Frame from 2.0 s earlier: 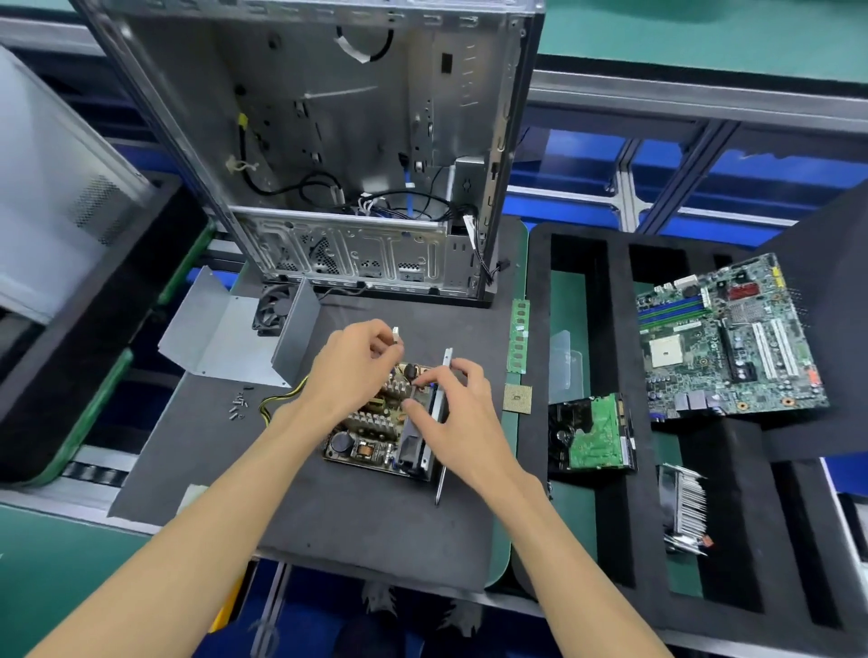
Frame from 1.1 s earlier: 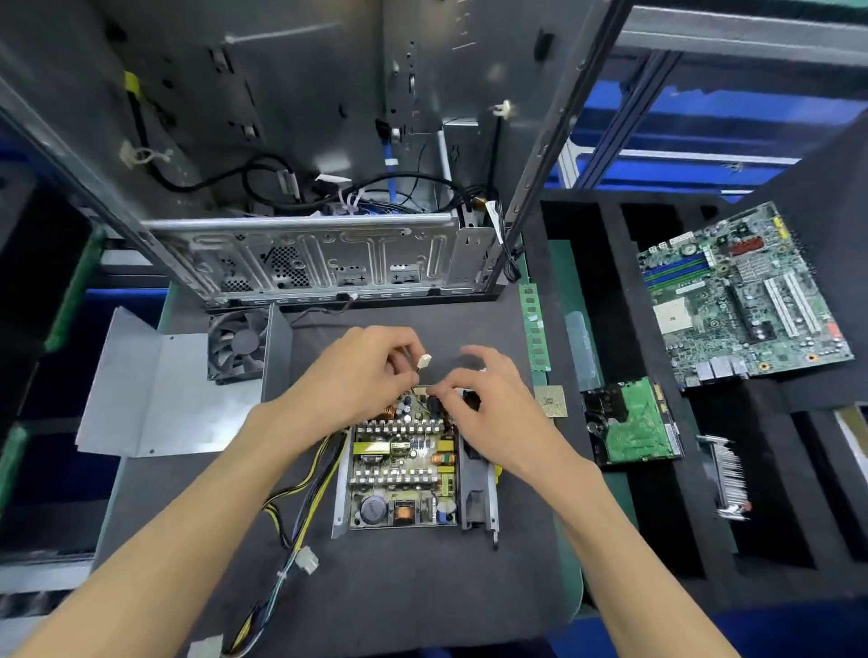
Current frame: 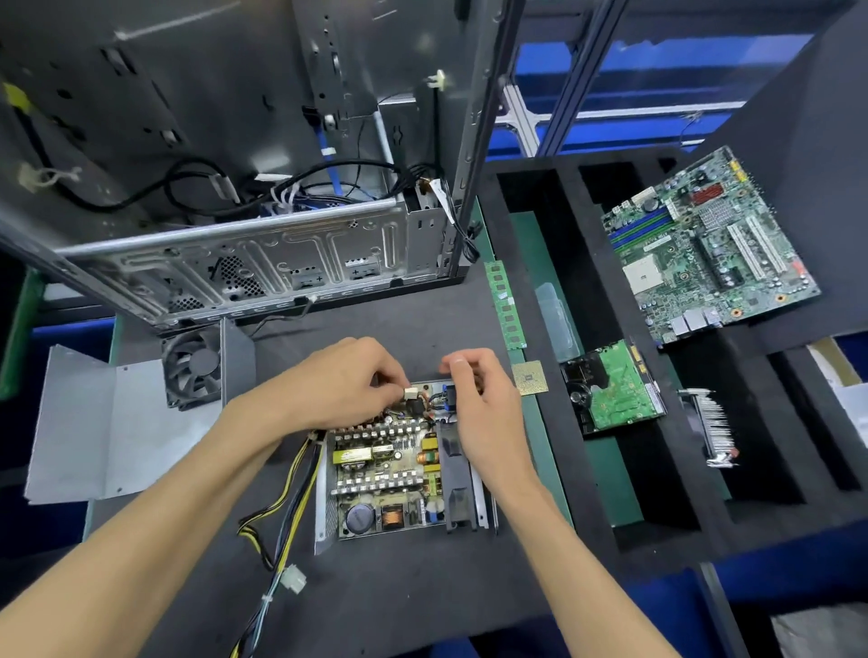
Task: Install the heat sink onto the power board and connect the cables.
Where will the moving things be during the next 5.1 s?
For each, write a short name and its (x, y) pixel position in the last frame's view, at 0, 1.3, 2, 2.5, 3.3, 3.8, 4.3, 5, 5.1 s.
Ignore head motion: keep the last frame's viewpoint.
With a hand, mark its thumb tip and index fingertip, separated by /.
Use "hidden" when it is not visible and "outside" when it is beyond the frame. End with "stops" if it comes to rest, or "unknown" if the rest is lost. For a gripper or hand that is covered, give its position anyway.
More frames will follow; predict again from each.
thin cable with small white connector: (411, 393) (422, 379) hidden hidden hidden hidden hidden hidden hidden
left hand: (398, 384)/(408, 397) (424, 375)/(418, 379) (433, 383)/(422, 381) (428, 381)/(427, 384) (409, 372)/(412, 389) (407, 368)/(421, 387) (398, 371)/(414, 388) (423, 382)/(425, 392) (417, 373)/(423, 386)

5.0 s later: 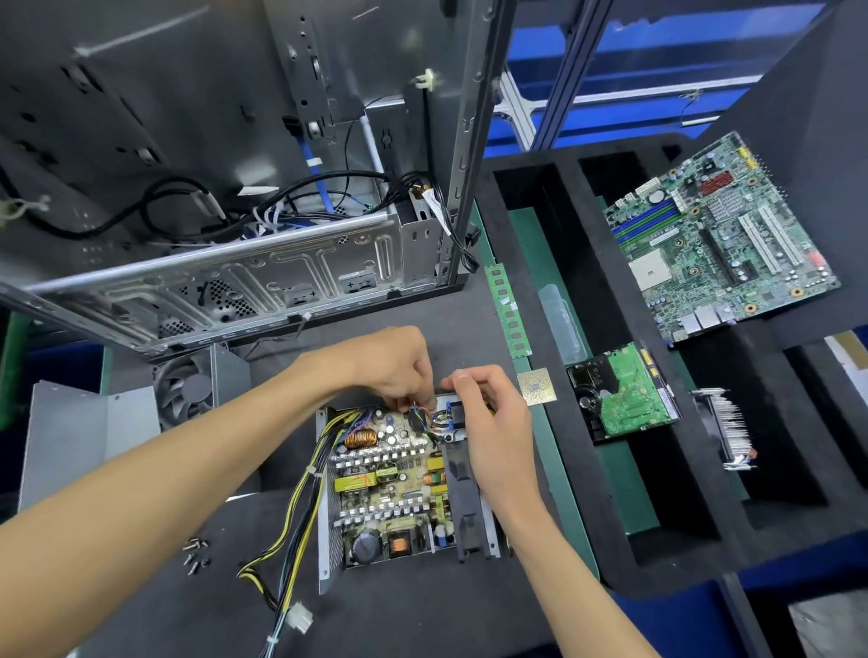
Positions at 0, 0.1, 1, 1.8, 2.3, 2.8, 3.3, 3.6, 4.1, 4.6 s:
thin cable with small white connector: hidden hidden (414, 381) (407, 390) (426, 375) (423, 381) (420, 357) (421, 356) (400, 354) (409, 354)
left hand: (426, 398)/(427, 409) (419, 389)/(426, 403) (404, 393)/(422, 390) (411, 383)/(417, 395) (424, 378)/(437, 374) (443, 403)/(437, 388) (429, 381)/(445, 371) (413, 383)/(433, 358) (398, 364)/(412, 352) (400, 357)/(418, 354)
right hand: (457, 374)/(447, 386) (458, 374)/(448, 385) (458, 374)/(448, 382) (461, 374)/(448, 383) (455, 377)/(447, 384) (482, 377)/(447, 384) (487, 380)/(469, 369) (472, 403)/(468, 376) (471, 421)/(456, 429) (454, 433)/(449, 438)

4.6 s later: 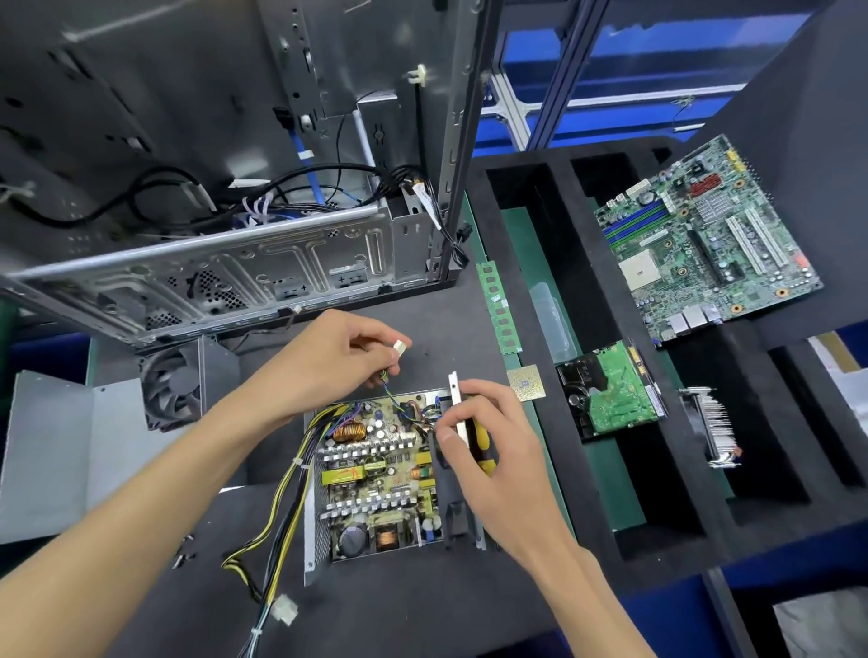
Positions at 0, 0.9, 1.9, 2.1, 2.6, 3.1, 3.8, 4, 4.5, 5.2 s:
thin cable with small white connector: (399, 349) (418, 383) hidden hidden (429, 367) stops
green motherboard: (707, 243) (707, 243) (707, 243) (707, 243) (707, 243) (707, 243) (707, 243) (705, 244) (646, 231) (698, 245)
left hand: (390, 351)/(408, 348) (422, 378)/(417, 395) (494, 345)/(489, 319) (622, 380)/(618, 349) (606, 370)/(634, 363) (595, 353)/(623, 364) (700, 305)/(708, 294) (732, 274)/(730, 264) (735, 244)/(692, 245) (723, 268)/(717, 252)
right hand: (442, 427)/(438, 431) (435, 418)/(441, 396) (551, 436)/(548, 437) (614, 424)/(606, 421) (692, 412)/(697, 393) (724, 419)/(714, 391) (814, 316)/(811, 295) (815, 298)/(812, 280) (751, 316)/(741, 279) (813, 298)/(820, 279)

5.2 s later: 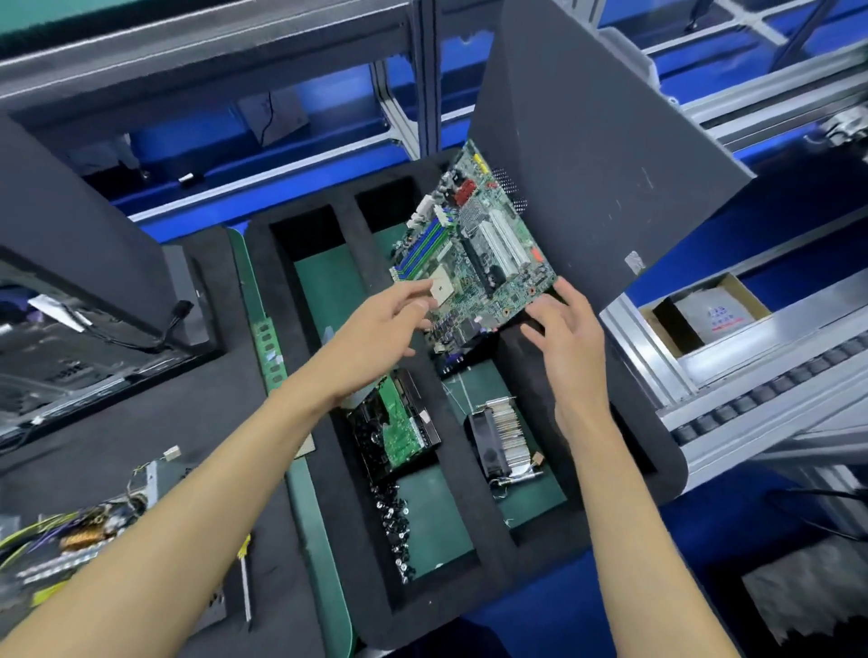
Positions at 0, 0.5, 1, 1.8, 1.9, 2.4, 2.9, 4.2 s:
thin cable with small white connector: (172, 453) (172, 453) (172, 453) (157, 447) (143, 440) (101, 439) (123, 442) (116, 473)
left hand: (419, 296)/(432, 276) (254, 361)/(276, 354) (23, 465)/(41, 454) (124, 484)/(141, 457) (110, 477)/(120, 456) (87, 462)/(89, 469) (102, 468)/(101, 470) (95, 499)/(84, 507)
right hand: (534, 301)/(556, 275) (349, 333)/(338, 312) (132, 429)/(106, 421) (165, 455)/(144, 467) (168, 456)/(147, 470) (168, 455)/(144, 478) (158, 456)/(144, 480) (158, 477)/(145, 477)

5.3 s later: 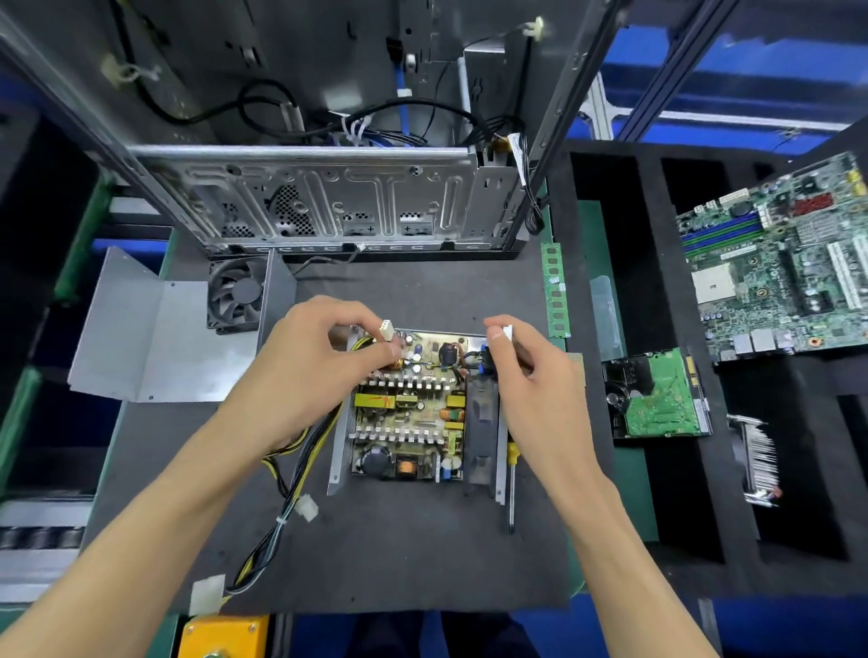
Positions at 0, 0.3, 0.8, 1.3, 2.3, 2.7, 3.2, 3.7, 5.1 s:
open power supply board in metal tray: (418, 411) (420, 404) (425, 407) (448, 417) (436, 413) (430, 413) (431, 409) (430, 414) (436, 421)
thin cable with small white connector: (387, 330) (383, 345) (383, 362) (385, 379) (391, 416) (387, 396) (414, 394) (425, 413) (429, 348)
left hand: (409, 343)/(401, 342) (397, 363)/(389, 365) (397, 381)/(380, 388) (440, 414)/(427, 408) (416, 413)/(418, 412) (407, 417)/(410, 398) (415, 409)/(439, 381) (421, 428)/(424, 412) (429, 365)/(433, 344)
right hand: (497, 330)/(477, 334) (495, 342)/(487, 327) (468, 385)/(493, 329) (471, 399)/(499, 349) (484, 420)/(501, 364) (488, 422)/(501, 364) (487, 420)/(502, 363) (489, 428)/(502, 367) (489, 435)/(504, 373)

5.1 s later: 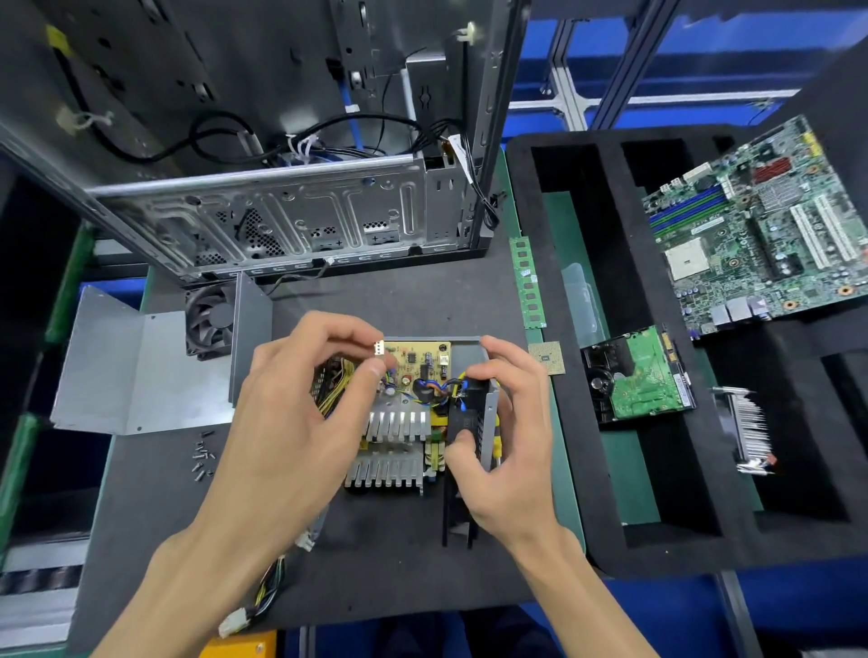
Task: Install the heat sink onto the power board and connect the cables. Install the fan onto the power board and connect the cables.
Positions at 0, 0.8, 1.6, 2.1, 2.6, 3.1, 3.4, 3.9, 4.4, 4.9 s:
open power supply board in metal tray: (404, 421) (403, 406) (399, 404) (399, 401) stops
black square cooling fan: (458, 482) (458, 482) (458, 482) (458, 482) (458, 482) (440, 426) (443, 418) (383, 362) (371, 338) (371, 316)
thin cable with small white connector: (380, 349) (405, 398) (390, 415) (403, 437) (412, 382) (374, 349) (347, 327) (295, 282) (278, 327) (279, 336)
left hand: (382, 365)/(383, 344) (407, 413)/(412, 397) (392, 430)/(389, 415) (406, 443)/(401, 436) (420, 390)/(437, 354) (482, 474)/(472, 330) (466, 463)/(454, 351) (384, 336)/(353, 241) (356, 334)/(333, 265) (337, 327)/(317, 277)
right hand: (461, 429)/(467, 367) (460, 398)/(463, 329) (466, 369)/(457, 319) (462, 351)/(452, 310) (468, 323)/(457, 294) (477, 309)/(452, 289) (502, 315)/(470, 285) (536, 359)/(509, 338) (518, 362)/(501, 345) (502, 367)/(498, 344)

